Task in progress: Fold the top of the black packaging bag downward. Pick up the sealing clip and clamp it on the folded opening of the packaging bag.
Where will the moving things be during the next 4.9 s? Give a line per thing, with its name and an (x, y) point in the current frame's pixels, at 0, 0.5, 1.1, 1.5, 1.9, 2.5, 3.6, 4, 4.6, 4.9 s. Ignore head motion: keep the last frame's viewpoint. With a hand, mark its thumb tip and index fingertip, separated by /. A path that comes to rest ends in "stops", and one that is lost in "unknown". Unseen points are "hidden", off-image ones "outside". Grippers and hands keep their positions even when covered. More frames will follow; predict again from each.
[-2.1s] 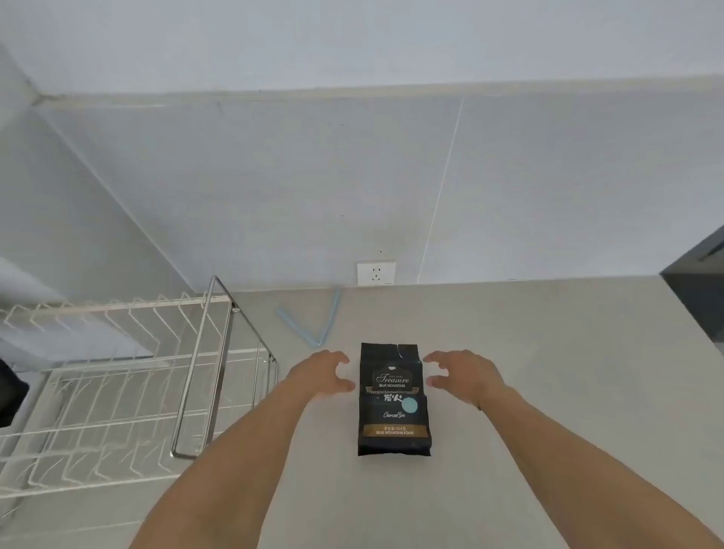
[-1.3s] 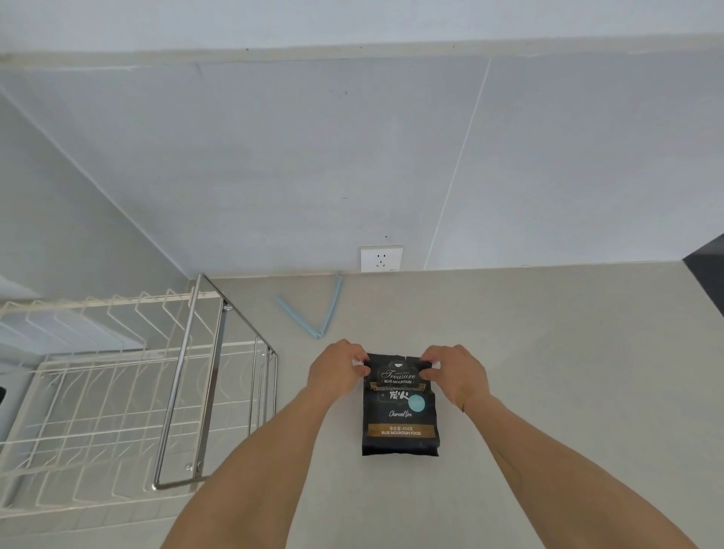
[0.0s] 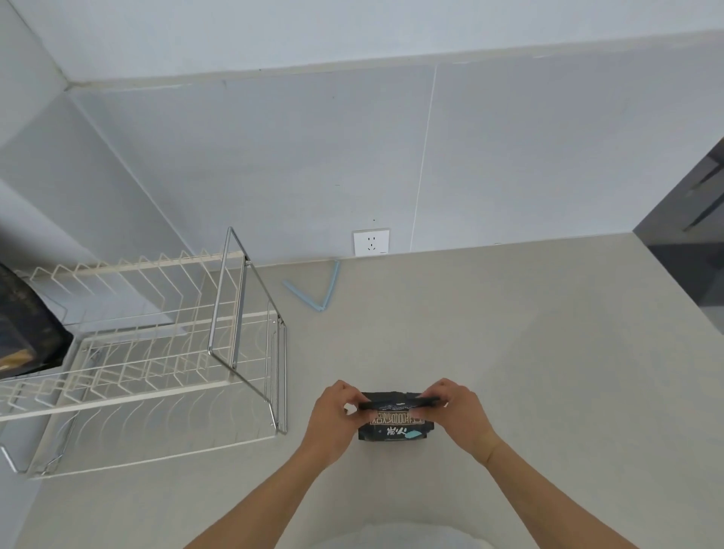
light blue sealing clip: (320, 300) (320, 300) (320, 300) (320, 300) (320, 300) (327, 323) (397, 408) (403, 411) (415, 404) (414, 404)
left hand: (372, 415)/(372, 410) (395, 419)/(388, 416) (373, 422)/(369, 415) (345, 409)/(352, 397) (336, 324)/(318, 300) (328, 335)/(325, 338) (356, 414)/(357, 400) (366, 416)/(365, 395) (405, 409)/(406, 392) (405, 410)/(404, 393)
right hand: (412, 416)/(413, 407) (397, 417)/(394, 414) (407, 424)/(408, 412) (404, 416)/(406, 409) (403, 417)/(408, 409) (402, 414)/(405, 405) (414, 416)/(412, 405) (419, 421)/(412, 408) (414, 418)/(417, 405) (429, 416)/(432, 398)

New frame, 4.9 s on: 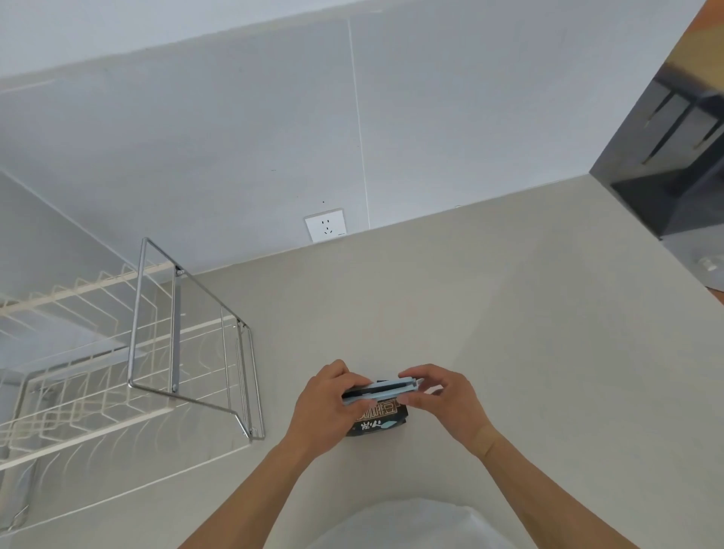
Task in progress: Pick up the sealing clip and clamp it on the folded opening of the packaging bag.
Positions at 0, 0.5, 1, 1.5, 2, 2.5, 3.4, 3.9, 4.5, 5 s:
small black coffee bag: (379, 411) (378, 411) (377, 412) (385, 411) (387, 413) (381, 412) (341, 420) (342, 419) (347, 416) (346, 414)
light blue sealing clip: (382, 389) (382, 390) (380, 392) (393, 387) (395, 395) (386, 400) (330, 407) (329, 410) (333, 410) (335, 405)
left hand: (374, 397)/(372, 379) (374, 396)/(373, 381) (374, 400)/(371, 381) (380, 396)/(384, 391) (371, 393)/(380, 389) (370, 388)/(371, 380) (329, 402)/(328, 388) (325, 410)/(326, 401) (322, 413)/(322, 399) (332, 406)/(327, 405)
right hand: (400, 399)/(400, 380) (399, 395)/(403, 384) (396, 399)/(398, 376) (389, 393)/(392, 378) (388, 401)/(389, 389) (386, 408)/(388, 389) (334, 400)/(332, 402) (337, 401)/(334, 406) (353, 408)/(349, 403) (348, 403)/(346, 403)

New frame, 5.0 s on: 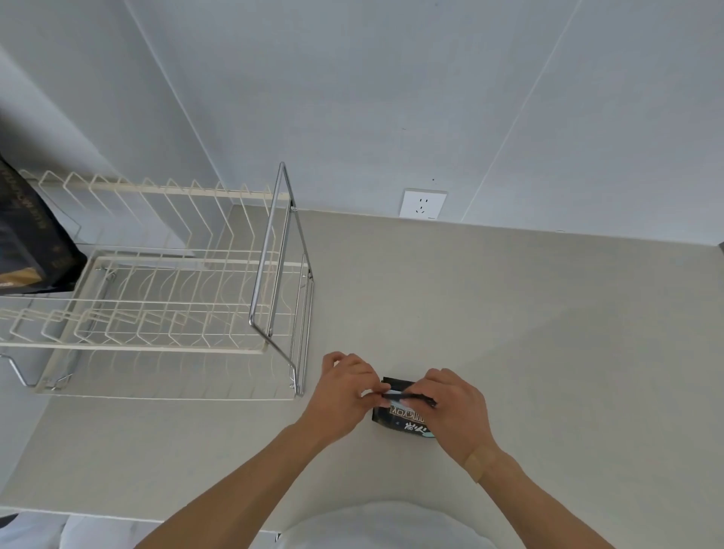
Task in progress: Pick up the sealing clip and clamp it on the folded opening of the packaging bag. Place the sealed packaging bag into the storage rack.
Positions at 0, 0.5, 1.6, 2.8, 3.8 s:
small black coffee bag: (403, 410) (425, 414) (430, 414) (416, 406) (490, 281)
light blue sealing clip: (397, 397) (432, 405) (440, 405) (420, 396) (511, 248)
left hand: (390, 396)/(383, 392) (416, 415)/(417, 386) (429, 406)/(429, 384) (394, 431)/(387, 381) (435, 347)/(417, 259)
right hand: (407, 400)/(407, 400) (456, 429)/(460, 405) (443, 438)/(456, 391) (434, 440)/(444, 397) (524, 349)/(554, 282)

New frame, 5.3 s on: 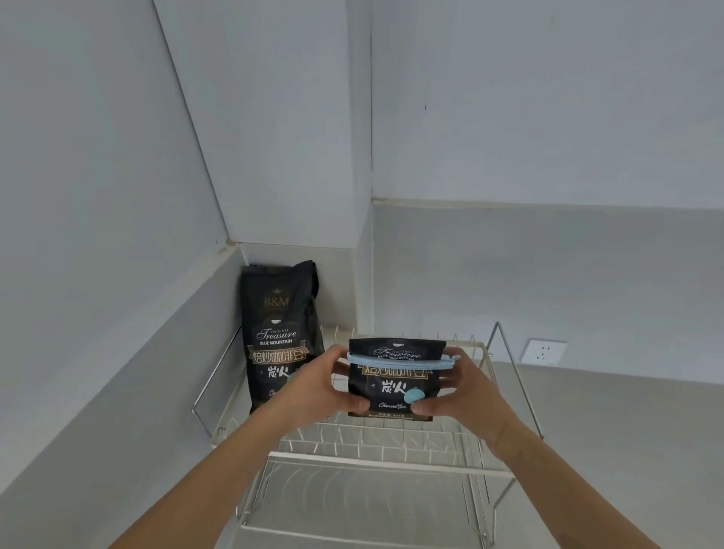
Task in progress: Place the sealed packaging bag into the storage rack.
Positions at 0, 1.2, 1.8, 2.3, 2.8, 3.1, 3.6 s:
small black coffee bag: (394, 379) (390, 385) (398, 362) (404, 363) stops
light blue sealing clip: (399, 363) (395, 371) (402, 349) (412, 351) (412, 349) (414, 352) (419, 350)
left hand: (365, 410)/(362, 362) (367, 349)/(372, 347) (376, 334)/(382, 330) (378, 339)/(382, 334) (376, 340)/(379, 335) (381, 342)/(383, 336) (382, 342)/(385, 334)
right hand: (411, 413)/(427, 360) (409, 403)/(414, 357) (418, 381)/(419, 340) (425, 381)/(423, 342) (423, 376)/(426, 343) (429, 380)/(430, 351) (428, 375)/(431, 334)

